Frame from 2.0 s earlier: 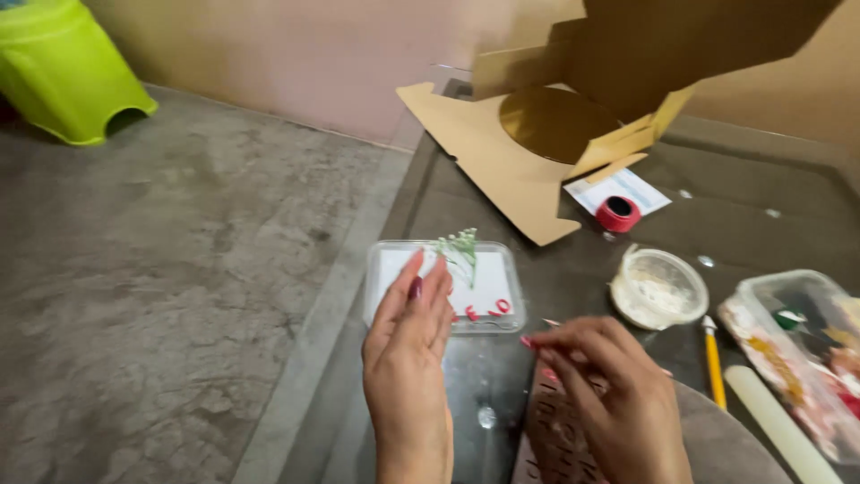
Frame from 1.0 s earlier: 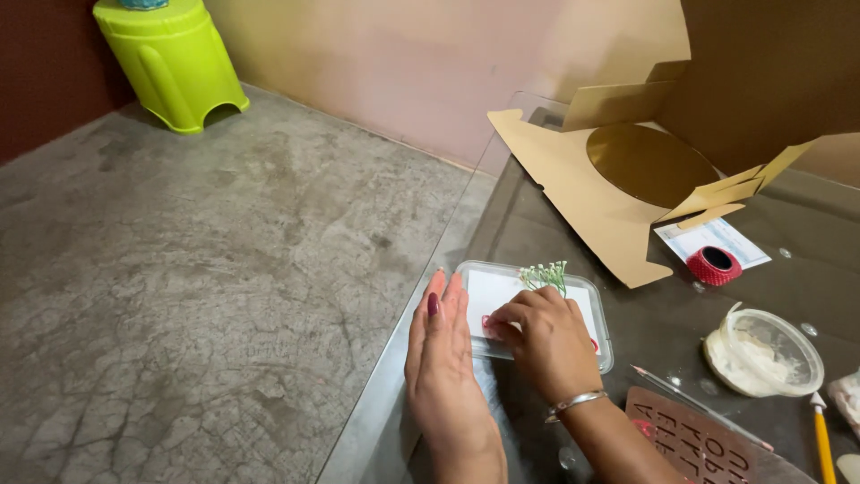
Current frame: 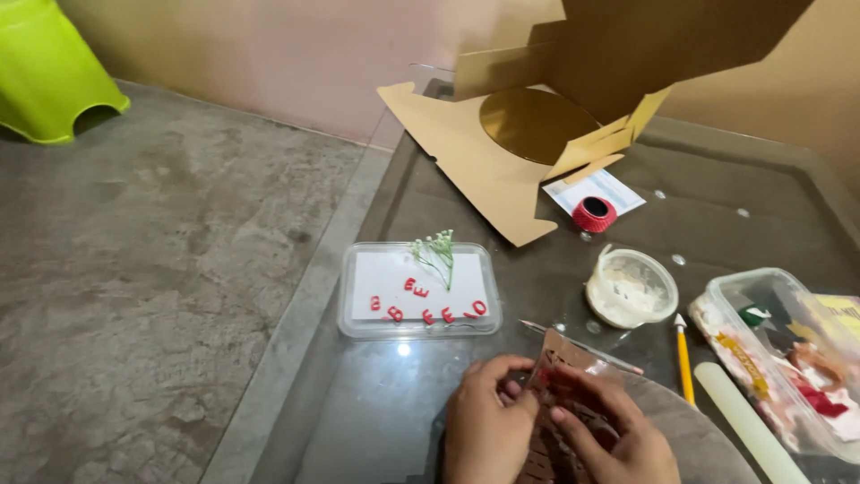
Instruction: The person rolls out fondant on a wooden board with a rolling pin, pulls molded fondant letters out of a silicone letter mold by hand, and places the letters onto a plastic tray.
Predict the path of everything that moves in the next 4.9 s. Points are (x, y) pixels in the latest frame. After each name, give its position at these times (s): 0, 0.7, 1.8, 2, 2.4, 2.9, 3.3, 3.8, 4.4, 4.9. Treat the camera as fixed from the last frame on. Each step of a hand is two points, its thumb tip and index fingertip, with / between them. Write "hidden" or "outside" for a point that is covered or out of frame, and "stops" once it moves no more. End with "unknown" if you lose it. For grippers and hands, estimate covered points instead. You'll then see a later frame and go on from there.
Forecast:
brown silicone alphabet mold: (564, 417) (577, 434) (596, 441) (589, 448) (582, 441) (592, 449) (589, 448) (582, 447) (559, 435) (527, 408)
red fondant letter A: hidden hidden (567, 397) (563, 398) (554, 401) (585, 402) (583, 404) (582, 405) (579, 407) (572, 415)
left hand: (532, 389)/(526, 364) (536, 393)/(528, 371) (551, 395)/(530, 372) (552, 384)/(531, 378) (537, 377)/(526, 391) (560, 384)/(553, 388) (575, 396)/(556, 387) (568, 403)/(560, 389) (495, 381)/(493, 376) (515, 361)/(506, 353)
right hand: (561, 421)/(567, 377) (561, 429)/(565, 383) (569, 434)/(573, 385) (564, 434)/(569, 382) (549, 439)/(555, 387) (579, 412)/(560, 386) (590, 408)/(566, 390) (596, 406)/(572, 393) (597, 419)/(570, 389) (585, 439)/(568, 404)

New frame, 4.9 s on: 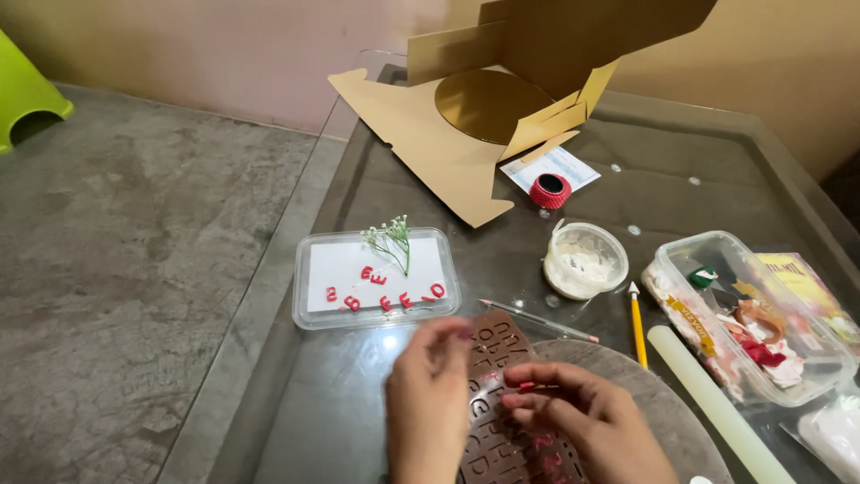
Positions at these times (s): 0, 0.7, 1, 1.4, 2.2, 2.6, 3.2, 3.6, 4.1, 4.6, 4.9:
brown silicone alphabet mold: (504, 410) (504, 410) (504, 410) (504, 410) (504, 410) (504, 410) (504, 410) (476, 373) (501, 390) (517, 390) (519, 393)
red fondant letter A: (525, 386) (522, 381) (505, 352) (517, 350) (426, 312) (401, 276) (406, 282) stops
left hand: (467, 339)/(460, 332) (498, 351)/(527, 355) (484, 341)/(520, 329) (499, 340)/(529, 321) (278, 284)/(317, 244) (256, 288)/(302, 247) (314, 284)/(343, 260) (454, 364)/(416, 366) (500, 392)/(490, 357) (506, 391)/(500, 361) (507, 389)/(492, 357)
right hand: (538, 408)/(523, 376) (563, 402)/(534, 336) (514, 384)/(529, 355) (523, 368)/(531, 345) (434, 319)/(440, 316) (403, 277)/(411, 278) (417, 276)/(416, 272) (541, 349)/(547, 333) (536, 396)/(545, 360) (523, 394)/(539, 359) (523, 391)/(537, 365)

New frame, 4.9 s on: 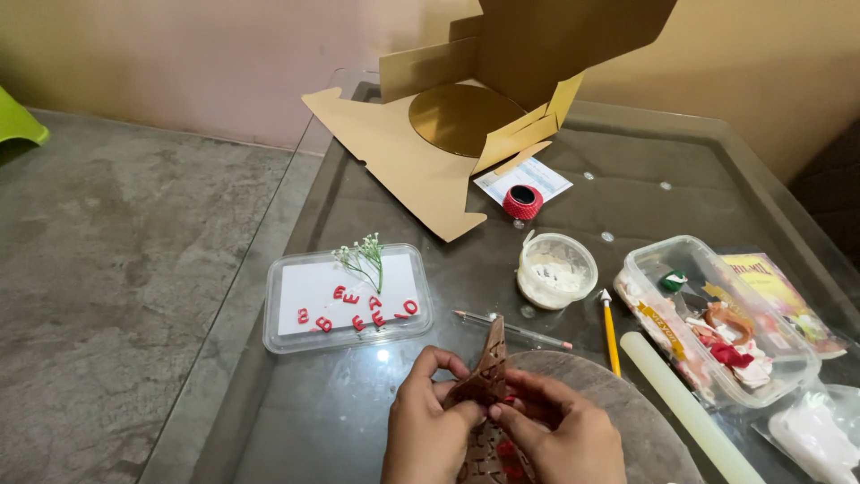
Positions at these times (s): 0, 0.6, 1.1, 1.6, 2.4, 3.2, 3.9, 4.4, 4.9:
brown silicone alphabet mold: (489, 410) (469, 414) (471, 415) (475, 415) (472, 410) (482, 412) (483, 404) (475, 399) (466, 408)
red fondant letter L: hidden (476, 393) (484, 390) (495, 400) (501, 394) (497, 393) (493, 385) (489, 379) (500, 396)
left hand: (479, 406)/(463, 373) (471, 408)/(458, 376) (475, 408)/(467, 380) (477, 402)/(461, 376) (477, 387)/(476, 369) (473, 391)/(458, 370) (461, 403)/(460, 368) (447, 397)/(445, 367) (453, 374)/(464, 377)
right hand: (496, 407)/(511, 378) (501, 410)/(502, 373) (493, 404)/(500, 366) (494, 411)/(501, 378) (491, 407)/(498, 385) (495, 395)/(501, 390) (494, 396)/(496, 389) (502, 396)/(501, 386) (499, 406)/(514, 377)

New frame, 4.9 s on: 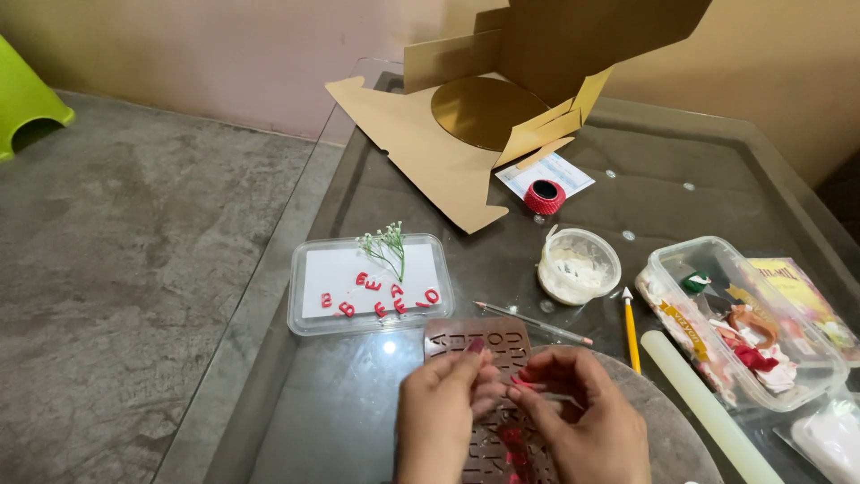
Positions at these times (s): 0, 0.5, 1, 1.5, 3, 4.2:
brown silicone alphabet mold: (492, 403) (492, 403) (492, 403) (492, 403) (492, 403) (465, 379)
red fondant letter L: (521, 383) (518, 390) (500, 382) (510, 391) (426, 297) (417, 279)
left hand: (473, 360)/(483, 364) (497, 380)/(512, 364) (477, 365)/(496, 347) (490, 362)/(500, 354) (287, 280)/(327, 241) (415, 316)/(418, 313)
right hand: (519, 394)/(535, 365) (517, 398)/(528, 349) (526, 392)/(532, 348) (526, 406)/(519, 364) (435, 305)/(443, 281) (458, 283)/(471, 262)

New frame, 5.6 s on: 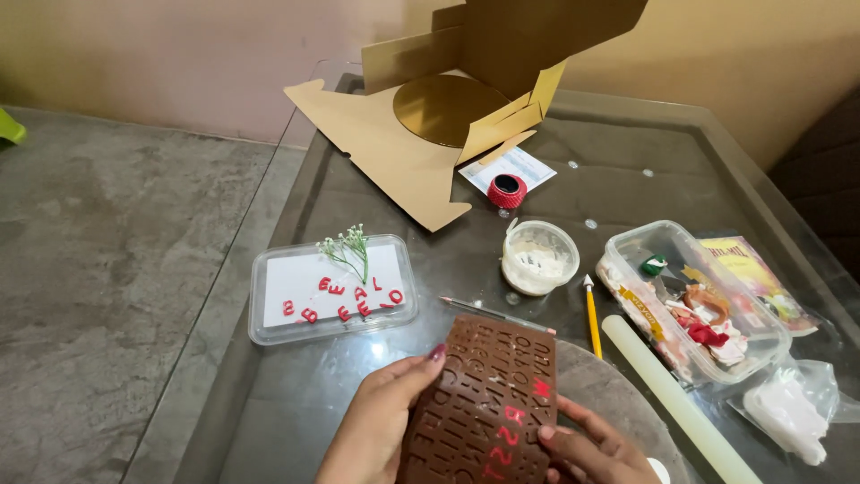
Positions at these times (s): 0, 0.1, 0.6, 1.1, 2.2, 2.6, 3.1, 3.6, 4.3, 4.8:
brown silicone alphabet mold: (484, 410) (492, 407) (496, 391) (496, 390) (501, 335) (502, 344) (514, 358) stops
red fondant letter T: hidden hidden (426, 384) (426, 384) (426, 384) (426, 384) (426, 384) (426, 384) (441, 411) (440, 407)
round wooden board: (578, 428) (578, 428) (566, 429) (561, 429) (531, 420) (519, 424) stops
left hand: (438, 357)/(459, 361) (441, 359)/(462, 372) (439, 407)/(422, 379) (450, 407)/(366, 399) (425, 361)/(388, 343) (433, 364)/(393, 335) (458, 415)/(430, 359) (452, 406)/(444, 383) (445, 405)/(435, 377) (441, 397)/(419, 376)
right hand: (552, 436)/(556, 409) (561, 430)/(566, 408) (554, 430)/(561, 425) (614, 402)/(632, 386) (595, 399)/(618, 396) (511, 404)/(523, 371) (472, 423)/(469, 371) (473, 416)/(466, 362) stops

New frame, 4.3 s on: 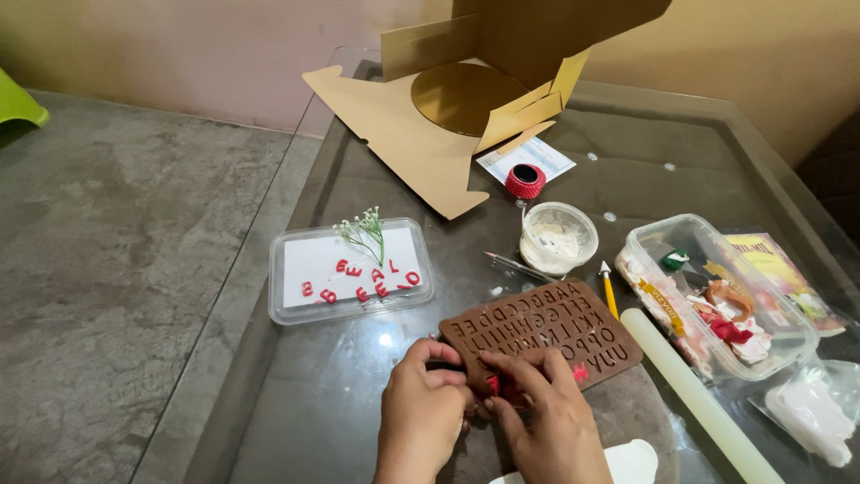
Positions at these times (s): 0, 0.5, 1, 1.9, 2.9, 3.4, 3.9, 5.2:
brown silicone alphabet mold: (540, 343) (541, 342) (545, 342) (543, 337) (552, 333) (528, 335) (520, 331) (520, 331)
red fondant letter T: (492, 384) (490, 381) (485, 369) (502, 362) (521, 356) (508, 375) (472, 382) (462, 366)
left hand: (467, 391)/(457, 363) (464, 383)/(441, 362) (478, 363)/(466, 366) (482, 361)/(471, 357) (485, 370)/(482, 355) (449, 363)/(445, 357) (467, 348)/(494, 347) (462, 350)/(475, 333)
right hand: (494, 404)/(486, 348) (491, 405)/(488, 344) (501, 388)/(513, 342) (503, 387)/(518, 344) (535, 371)/(531, 351) (545, 368)/(523, 355) (515, 377)/(511, 345) (526, 374)/(529, 339)

